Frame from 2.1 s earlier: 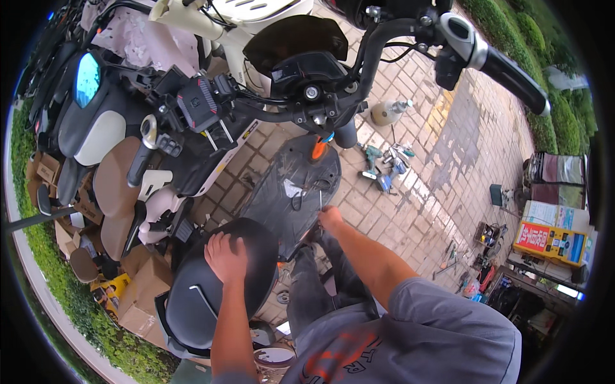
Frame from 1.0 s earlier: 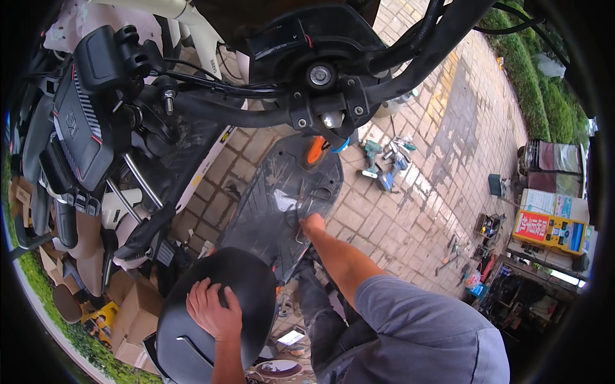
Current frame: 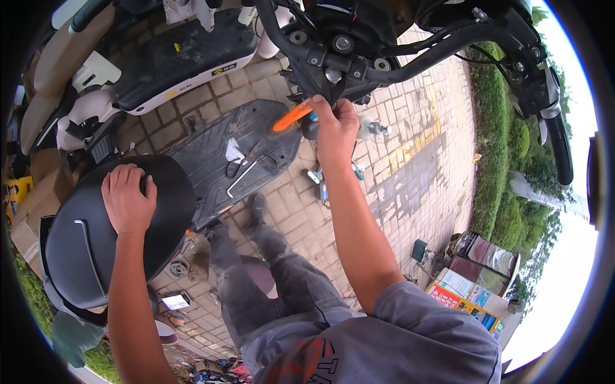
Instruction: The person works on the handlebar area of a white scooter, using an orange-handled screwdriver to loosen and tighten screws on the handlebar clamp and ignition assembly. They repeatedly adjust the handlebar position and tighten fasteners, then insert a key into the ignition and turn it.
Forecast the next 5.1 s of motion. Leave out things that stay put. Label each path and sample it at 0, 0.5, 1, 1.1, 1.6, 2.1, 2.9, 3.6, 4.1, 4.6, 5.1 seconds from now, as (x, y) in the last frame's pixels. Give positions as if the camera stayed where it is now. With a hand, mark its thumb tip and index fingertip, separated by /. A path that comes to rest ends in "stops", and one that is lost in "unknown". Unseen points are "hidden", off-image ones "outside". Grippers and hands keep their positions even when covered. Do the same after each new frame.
key bunch with round blue tag and carabiner: (314, 117) (317, 119) (311, 124) (311, 124) (314, 128) (311, 122) (329, 102) hidden hidden hidden hidden
right hand: (317, 98)/(321, 107) (327, 91)/(318, 100) (330, 100)/(314, 104) (326, 106)/(312, 106) (319, 119)/(309, 115) (327, 99)/(311, 104) (354, 64)/(356, 64) (359, 53)/(360, 57) (362, 58)/(369, 60) (360, 53)/(372, 57) (359, 51)/(374, 57)

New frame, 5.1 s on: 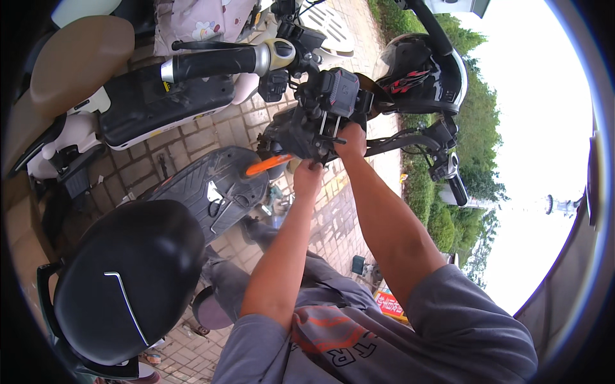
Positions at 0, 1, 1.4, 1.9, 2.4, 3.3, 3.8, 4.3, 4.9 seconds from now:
key bunch with round blue tag and carabiner: hidden hidden (322, 172) (319, 170) (320, 174) (316, 189) (314, 184) (309, 177) (325, 175)
left hand: (320, 164)/(317, 168) (322, 162)/(319, 168) (321, 159)/(318, 167) (320, 158)/(318, 165) (320, 159)/(318, 169) (317, 174)/(316, 173) (315, 163)/(309, 165) (310, 173)/(307, 172) (322, 168)/(323, 172)
right hand: (335, 129)/(343, 132) (336, 132)/(341, 131) (336, 132)/(342, 133) (336, 136)/(338, 136) (332, 135)/(335, 135) (326, 157)/(324, 155) (328, 151)/(327, 147) (321, 153)/(321, 147) (321, 139)/(327, 139)

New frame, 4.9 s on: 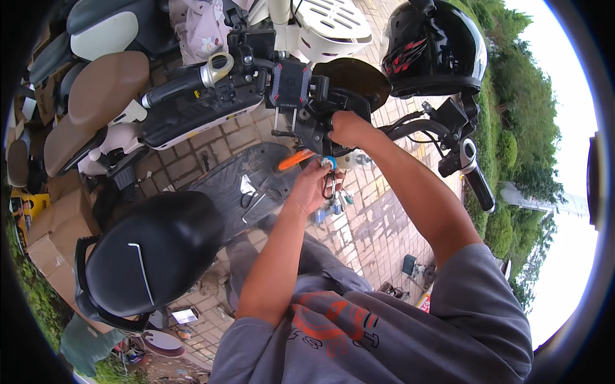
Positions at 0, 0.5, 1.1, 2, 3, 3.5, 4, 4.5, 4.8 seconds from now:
left hand: (328, 160)/(329, 165) (330, 152)/(328, 154) (332, 150)/(328, 155) (321, 144)/(321, 155) (341, 156)/(333, 159) (338, 147)/(334, 150) (338, 152)/(335, 158) (336, 154)/(332, 153) (329, 155)/(328, 153)
right hand: (330, 131)/(339, 131) (335, 127)/(342, 127) (333, 130)/(337, 129) (331, 129)/(336, 126) (334, 129)/(337, 126) (340, 127)/(345, 123) (339, 126)/(341, 120) (340, 133)/(347, 131) (334, 145)/(341, 147)

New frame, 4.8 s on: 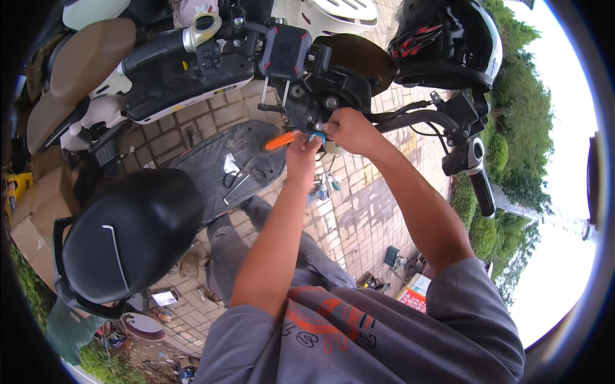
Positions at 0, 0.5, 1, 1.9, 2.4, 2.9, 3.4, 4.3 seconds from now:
left hand: (321, 138)/(319, 135) (312, 146)/(313, 148) (308, 127)/(313, 126) (313, 123)/(323, 123) (315, 130)/(321, 125) (304, 131)/(304, 129) (301, 136)/(304, 139) (309, 140)/(312, 138)
right hand: (327, 127)/(334, 130) (333, 140)/(329, 135) (335, 143)/(326, 136) (327, 151)/(323, 128) (323, 126)/(328, 123) (327, 129)/(330, 122) (329, 151)/(327, 149) (318, 151)/(318, 148)

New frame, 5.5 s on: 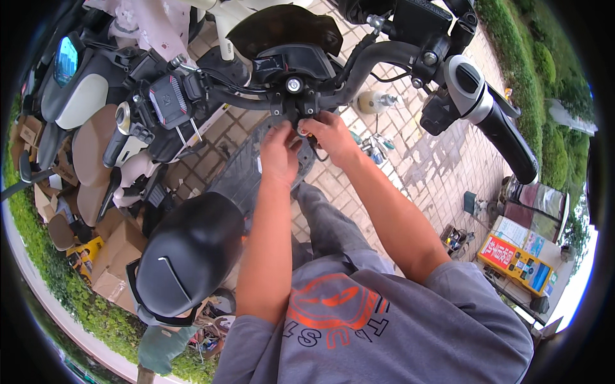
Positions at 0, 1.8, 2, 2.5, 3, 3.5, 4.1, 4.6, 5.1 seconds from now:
key bunch with round blue tag and carabiner: (305, 132) (298, 125) (297, 126) (298, 127) (300, 128) (292, 126) (302, 130) (296, 115) (297, 130)
left hand: (283, 125)/(287, 122) (286, 120)/(299, 116) (283, 123)/(298, 117) (284, 120)/(296, 115) (286, 116)/(289, 120) (288, 122)/(292, 119) (293, 122)/(299, 127) (293, 103)/(292, 112) (291, 117)/(291, 125)
right hand: (303, 122)/(303, 125) (311, 118)/(304, 120) (308, 120)/(304, 124) (300, 131)/(308, 135) (300, 126)/(303, 136) (291, 123)/(295, 137) (300, 137)/(308, 142) (297, 124)/(304, 132) (296, 138)/(306, 144)

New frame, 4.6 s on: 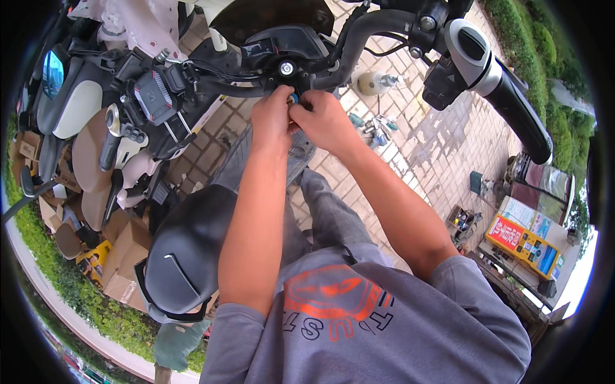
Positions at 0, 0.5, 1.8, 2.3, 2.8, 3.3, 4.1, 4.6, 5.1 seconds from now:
key bunch with round blue tag and carabiner: (293, 101) (294, 116) hidden hidden (304, 120) (299, 122) (297, 130) (295, 124) (292, 126)
left hand: (289, 88)/(288, 98) (287, 103)/(289, 111) (291, 101)/(291, 103) (290, 113)/(287, 108) (294, 104)/(298, 108) (300, 122)/(298, 115) (286, 120)/(291, 117) (286, 103)/(288, 110) (277, 104)/(281, 106)
right hand: (294, 109)/(302, 117) (294, 125)/(305, 129) (302, 104)/(303, 107) (300, 102)/(305, 108) (307, 104)/(311, 109) (308, 126)/(309, 120) (303, 108)/(301, 114) (299, 106)/(299, 117) (305, 105)/(304, 107)

